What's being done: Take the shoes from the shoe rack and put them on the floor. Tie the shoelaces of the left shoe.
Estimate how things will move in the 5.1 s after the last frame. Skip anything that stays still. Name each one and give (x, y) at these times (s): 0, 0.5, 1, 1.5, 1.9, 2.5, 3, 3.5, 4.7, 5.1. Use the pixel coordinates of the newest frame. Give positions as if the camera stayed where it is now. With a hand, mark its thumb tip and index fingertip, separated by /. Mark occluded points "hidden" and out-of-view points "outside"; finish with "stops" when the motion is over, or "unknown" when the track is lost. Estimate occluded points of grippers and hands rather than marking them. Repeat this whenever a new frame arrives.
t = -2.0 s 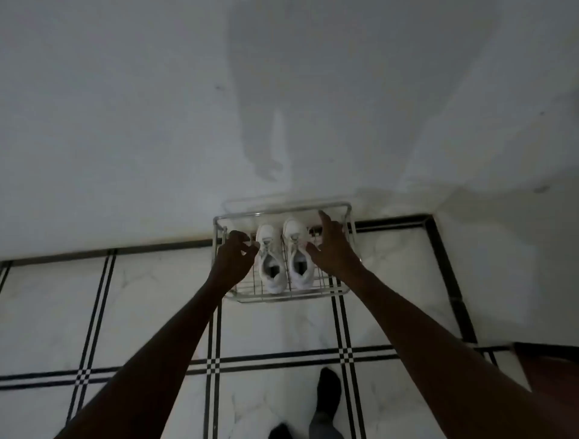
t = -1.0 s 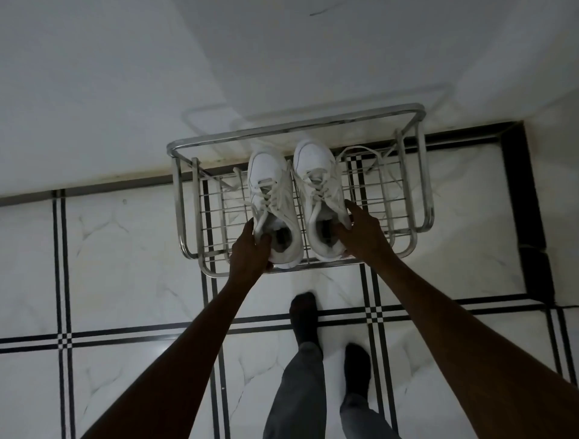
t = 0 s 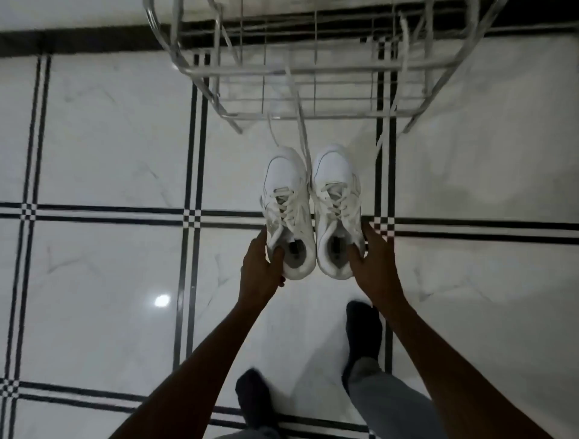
white sneaker: (288, 213) (292, 219) (291, 226) (284, 229) (277, 234) (277, 242) (272, 248) (275, 241) (275, 239) (276, 234)
white sneaker: (337, 211) (326, 219) stops
left hand: (279, 247)/(272, 230) (284, 238)/(282, 228) (283, 221)/(281, 221) (275, 220)/(274, 220) (259, 225)/(260, 221) (259, 218)/(266, 215) (255, 217)/(262, 213) (267, 220)/(275, 217) (211, 219)/(212, 229) (229, 223)/(230, 225)
right hand: (352, 244)/(359, 220) (333, 236)/(337, 225) (296, 219)/(302, 222) (290, 217)/(288, 216) (287, 220)/(288, 221) (282, 209)/(278, 206) (262, 235)/(257, 239) (279, 215)/(274, 214) (306, 197)/(301, 203) (295, 202)/(290, 203)

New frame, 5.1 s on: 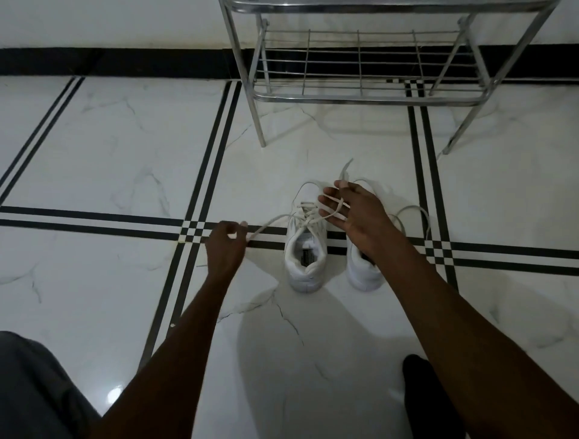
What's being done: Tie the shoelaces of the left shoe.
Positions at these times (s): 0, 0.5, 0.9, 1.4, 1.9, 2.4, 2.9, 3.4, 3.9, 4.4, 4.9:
left hand: (243, 223)/(242, 231) (287, 229)/(300, 218) (264, 229)/(272, 227) (274, 240)/(288, 220) (284, 236)/(281, 230) (279, 211)/(284, 227) (294, 192)/(305, 198) (296, 211)/(309, 197) (294, 213)/(280, 197) (297, 215)/(304, 201) (267, 232)/(270, 229)
right hand: (339, 187)/(332, 187) (329, 221)/(322, 204) (336, 228)/(330, 227) (327, 239)/(321, 234) (329, 233)/(334, 245) (331, 210)/(330, 225) (310, 200)/(304, 189) (310, 210)/(308, 205) (306, 210)/(303, 205) (307, 206)/(308, 204) (347, 222)/(358, 221)

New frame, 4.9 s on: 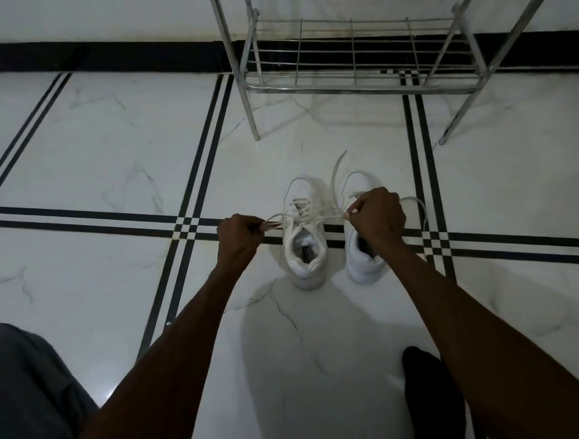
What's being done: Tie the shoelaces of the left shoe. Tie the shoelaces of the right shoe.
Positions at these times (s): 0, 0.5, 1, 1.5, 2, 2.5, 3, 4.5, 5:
white sneaker: (304, 234) (304, 234) (304, 234) (304, 234) (303, 234) (302, 235) (301, 234) (284, 221) (284, 221)
white sneaker: (364, 228) (364, 228) (364, 228) (364, 228) (364, 228) (364, 228) (364, 228) (379, 228) (376, 226)
left hand: (263, 227)/(265, 224) (266, 217)/(268, 223) (263, 232)/(261, 226) (278, 233)/(281, 208) (278, 230)/(286, 224) (272, 235)/(278, 232) (279, 217)/(279, 219) (368, 207)/(362, 209) (353, 204)/(351, 205)
right hand: (344, 215)/(355, 213) (355, 213)/(351, 213) (356, 217)/(348, 216) (328, 223)/(318, 204) (330, 228)/(330, 234) (332, 224)/(332, 232) (325, 230)/(324, 229) (379, 208)/(376, 208) (376, 206)/(374, 207)

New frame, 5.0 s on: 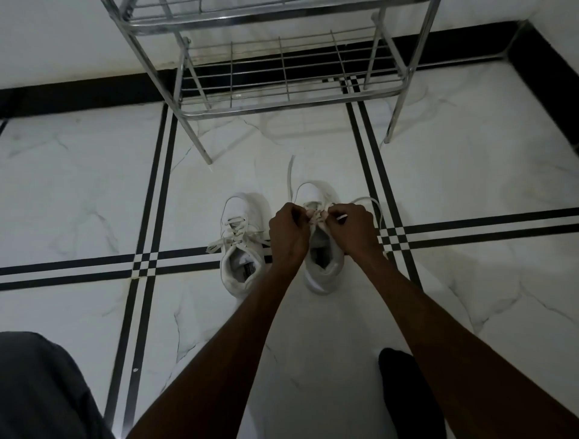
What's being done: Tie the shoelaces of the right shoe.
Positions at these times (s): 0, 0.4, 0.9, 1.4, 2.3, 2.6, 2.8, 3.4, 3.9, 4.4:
white sneaker: (319, 237) (316, 242) stops
left hand: (304, 215)/(303, 215) (295, 220)/(293, 219) (292, 202)/(298, 209) (296, 189)/(306, 206) (285, 193)/(286, 203) (289, 200)/(288, 214) (254, 224)/(253, 235) (298, 230)/(299, 230) (282, 235)/(283, 236) (283, 239)/(286, 241)
right hand: (326, 214)/(326, 214) (333, 216)/(333, 215) (316, 210)/(312, 206) (299, 213)/(307, 224) (311, 216)/(315, 210) (316, 212)/(319, 211) (353, 229)/(353, 232) (329, 229)/(325, 225) (338, 229)/(337, 232) (341, 233)/(341, 235)

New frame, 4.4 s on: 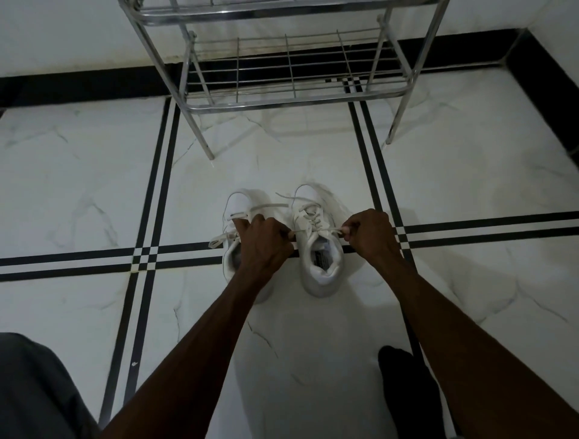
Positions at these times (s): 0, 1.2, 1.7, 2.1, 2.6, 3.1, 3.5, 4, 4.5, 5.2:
left hand: (285, 235)/(289, 237) (307, 206)/(313, 198) (309, 217)/(298, 197) (302, 214)/(298, 204) (305, 212)/(310, 207) (283, 230)/(287, 230) (280, 220)/(283, 223) (257, 246)/(267, 246) (252, 251)/(262, 251) (295, 232)/(301, 216)
right hand: (344, 230)/(343, 232) (317, 209)/(323, 202) (312, 205)/(315, 205) (318, 219)/(316, 214) (313, 212)/(319, 207) (344, 219)/(353, 220) (345, 220)/(347, 216) (358, 224)/(356, 223) (363, 229)/(360, 228) (326, 222)/(321, 218)

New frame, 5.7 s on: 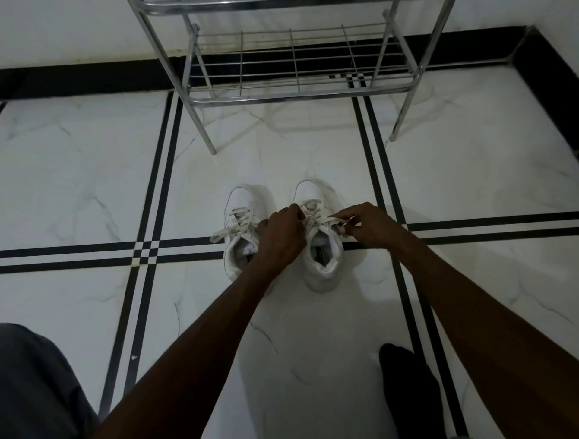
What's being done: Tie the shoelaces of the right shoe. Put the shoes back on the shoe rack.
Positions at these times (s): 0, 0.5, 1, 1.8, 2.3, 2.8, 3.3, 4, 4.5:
white sneaker: (242, 235) (242, 235) (242, 235) (242, 235) (242, 235) (242, 235) (244, 240) (256, 219) outside
white sneaker: (318, 235) (317, 236) (312, 235) (312, 236) (311, 236) (312, 233) (303, 230) (300, 216) (353, 70)
left hand: (301, 225)/(300, 223) (290, 239)/(297, 225) (283, 245)/(286, 241) (286, 225)/(298, 216) (286, 245)/(294, 233) (284, 237)/(291, 232) (238, 226)/(223, 229) (251, 237)/(249, 229) (249, 101)/(227, 93)
right hand: (338, 229)/(330, 221) (355, 225)/(345, 225) (360, 221)/(359, 223) (322, 209)/(323, 193) (327, 229)/(322, 223) (331, 225)/(330, 222) (312, 244)/(313, 231) (306, 229)/(312, 210) (380, 100)/(385, 66)

